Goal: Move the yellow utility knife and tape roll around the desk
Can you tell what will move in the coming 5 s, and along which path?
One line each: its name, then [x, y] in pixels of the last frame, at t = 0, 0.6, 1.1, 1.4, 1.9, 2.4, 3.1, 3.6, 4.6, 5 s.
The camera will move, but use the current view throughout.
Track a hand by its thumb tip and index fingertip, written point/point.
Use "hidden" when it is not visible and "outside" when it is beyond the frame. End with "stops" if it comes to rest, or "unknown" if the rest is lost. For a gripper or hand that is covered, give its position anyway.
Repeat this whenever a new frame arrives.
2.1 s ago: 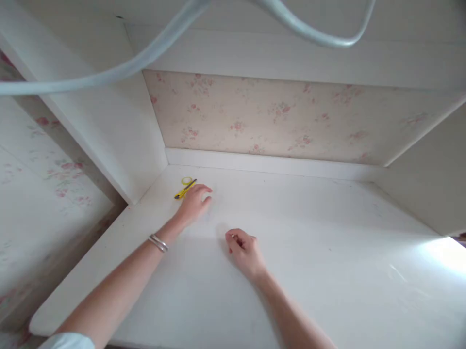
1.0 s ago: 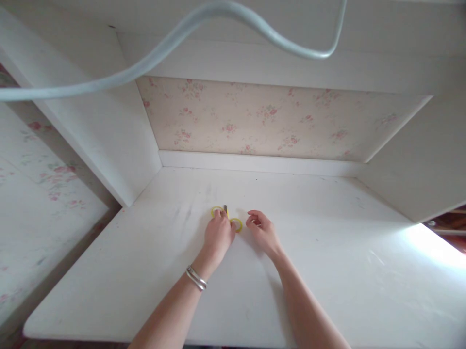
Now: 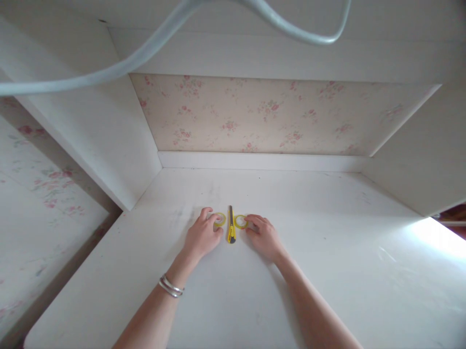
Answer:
yellow utility knife: [231, 225] [231, 225] [231, 225] [231, 225] [231, 225] [231, 225] [233, 228] [233, 229] [290, 230] [318, 229]
yellow tape roll: [218, 220] [218, 218] [238, 218] [239, 219] [241, 220] [242, 221] [244, 225] [303, 222] [332, 234] [332, 234]
yellow tape roll: [241, 221] [241, 222] [242, 224] [241, 225] [241, 226] [241, 226] [244, 230] [301, 227] [331, 239] [331, 239]
left hand: [219, 228]/[221, 220] [220, 223]/[222, 221] [235, 225]/[240, 222] [233, 225]/[240, 217] [232, 226]/[239, 216] [232, 226]/[239, 217] [235, 227]/[240, 221] [233, 227]/[238, 220] [295, 243]/[290, 230] [334, 241]/[325, 233]
right hand: [251, 229]/[244, 220] [248, 230]/[242, 221] [247, 229]/[240, 215] [245, 228]/[239, 220] [243, 228]/[241, 220] [244, 228]/[241, 221] [241, 233]/[243, 215] [295, 225]/[304, 217] [364, 244]/[356, 241] [361, 242]/[351, 241]

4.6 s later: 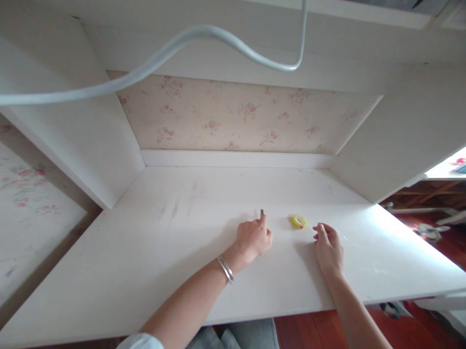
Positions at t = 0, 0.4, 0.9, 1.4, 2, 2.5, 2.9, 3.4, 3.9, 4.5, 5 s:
yellow utility knife: [263, 218] [287, 216] [288, 224] stops
left hand: [267, 230]/[264, 219] [299, 226]/[293, 220] [228, 216]/[224, 229] [210, 210]/[214, 220] stops
right hand: [321, 226]/[317, 225] [320, 225]/[313, 226] [276, 225]/[271, 226] [212, 209]/[209, 216] stops

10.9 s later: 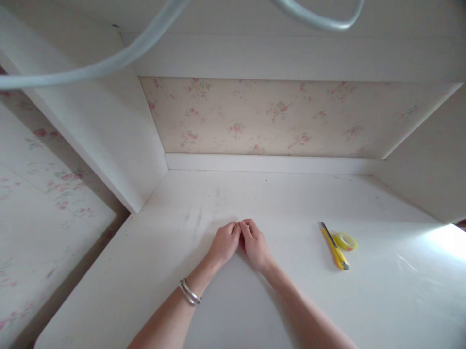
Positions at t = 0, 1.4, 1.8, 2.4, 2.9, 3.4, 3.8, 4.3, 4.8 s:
yellow utility knife: [334, 245] [334, 245] [334, 245] [334, 245] [272, 242] [233, 221] [237, 217] stops
yellow tape roll: [347, 240] [347, 240] [347, 240] [347, 240] [282, 235] [240, 224] [247, 224] [236, 208] [242, 204]
yellow tape roll: [345, 245] [345, 245] [345, 245] [345, 245] [282, 241] [240, 230] [248, 229] stops
left hand: [240, 224]/[243, 236] [239, 224]/[242, 236] [244, 227]/[244, 241] [248, 231]/[243, 244] [259, 248]/[255, 238] [231, 233]/[239, 221] [243, 232]/[247, 222] [233, 204]/[234, 206] [242, 223]/[245, 207]
right hand: [243, 223]/[238, 231] [243, 223]/[237, 230] [252, 230]/[247, 227] [355, 253]/[352, 230] [282, 243]/[281, 227] [243, 232]/[246, 217] [250, 236]/[250, 215] [250, 231]/[250, 217] [253, 226]/[251, 217]

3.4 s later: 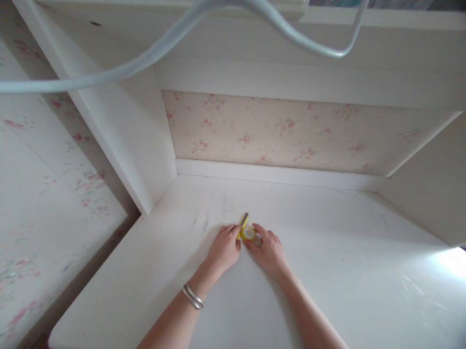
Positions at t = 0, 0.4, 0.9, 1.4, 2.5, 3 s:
yellow utility knife: [240, 229] [244, 225] [241, 226] [245, 225] [198, 198] [198, 199]
yellow tape roll: [248, 232] [256, 232] [245, 217] [250, 213] [201, 191] [200, 191]
yellow tape roll: [248, 238] [256, 237] [256, 236] [254, 235] hidden [203, 204]
left hand: [237, 241]/[245, 229] [250, 241]/[253, 231] [240, 212]/[241, 214] [248, 231]/[252, 216] [209, 203]/[211, 198] [268, 240]/[270, 233]
right hand: [249, 241]/[252, 225] [256, 244]/[256, 224] [255, 240]/[256, 226] [259, 235]/[257, 226] [258, 236]/[254, 232] [258, 246]/[252, 243]

